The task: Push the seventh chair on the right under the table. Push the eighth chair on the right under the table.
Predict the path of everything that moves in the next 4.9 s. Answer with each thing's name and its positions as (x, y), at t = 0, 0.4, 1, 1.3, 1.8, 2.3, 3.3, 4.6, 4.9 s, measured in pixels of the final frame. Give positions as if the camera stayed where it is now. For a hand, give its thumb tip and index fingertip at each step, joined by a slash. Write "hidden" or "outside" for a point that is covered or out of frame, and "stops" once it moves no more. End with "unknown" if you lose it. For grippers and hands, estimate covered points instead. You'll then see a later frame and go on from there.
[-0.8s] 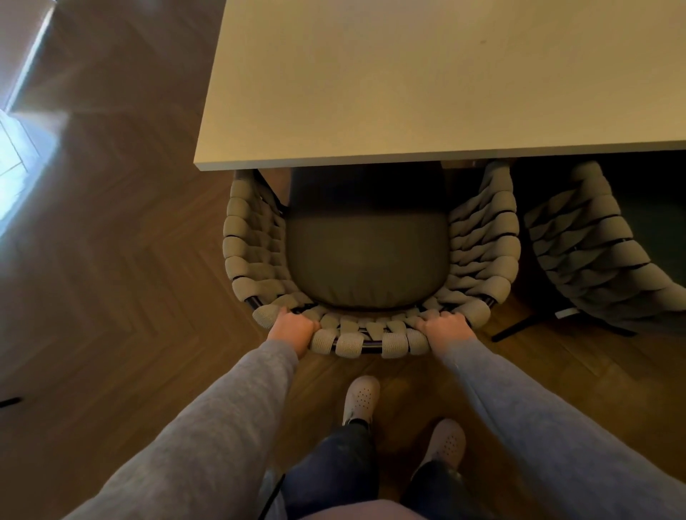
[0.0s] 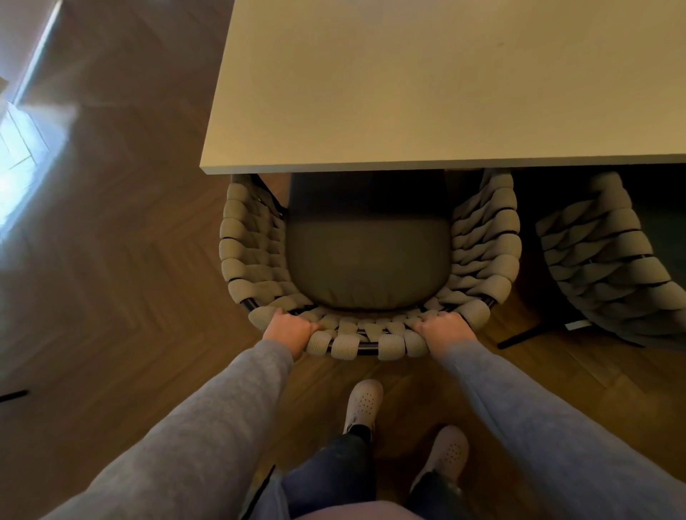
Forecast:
woven chair with grey-brown cushion: (370, 261) (368, 257) (364, 258) (352, 248) stops
woven chair with dark green cushion: (640, 253) (640, 253) (640, 253) (640, 253) (640, 253) (641, 255) (644, 276) (644, 256) (648, 257)
left hand: (306, 335)/(321, 323) (306, 330)/(321, 317) (340, 361)/(347, 320) (467, 345)/(480, 306) outside outside outside outside outside
right hand: (430, 340)/(416, 325) (428, 337)/(411, 318) (428, 348)/(411, 305) (516, 348)/(528, 293) outside outside outside outside outside

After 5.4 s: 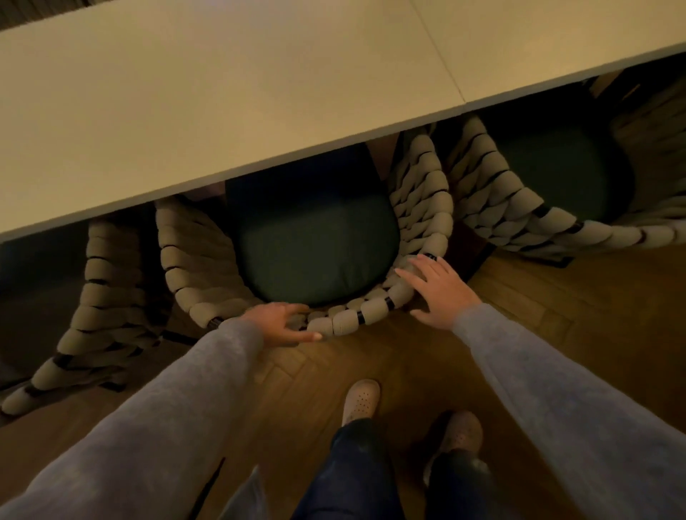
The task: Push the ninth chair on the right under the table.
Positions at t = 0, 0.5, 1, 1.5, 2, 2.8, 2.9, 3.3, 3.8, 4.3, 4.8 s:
woven chair with dark green cushion: (568, 177) (568, 177) (577, 166) (561, 175) (582, 184) (588, 181) (587, 178) (587, 170) (585, 168) (584, 170) (579, 172)
left hand: (321, 337)/(305, 307) (554, 285)/(539, 242) (643, 266)/(642, 218) (604, 246)/(604, 229) (637, 266)/(632, 247) (636, 261)/(630, 247) (637, 255)/(630, 242) (634, 243)/(627, 227) stops
right hand: (410, 310)/(397, 263) (637, 284)/(635, 232) outside outside outside outside outside outside outside outside outside

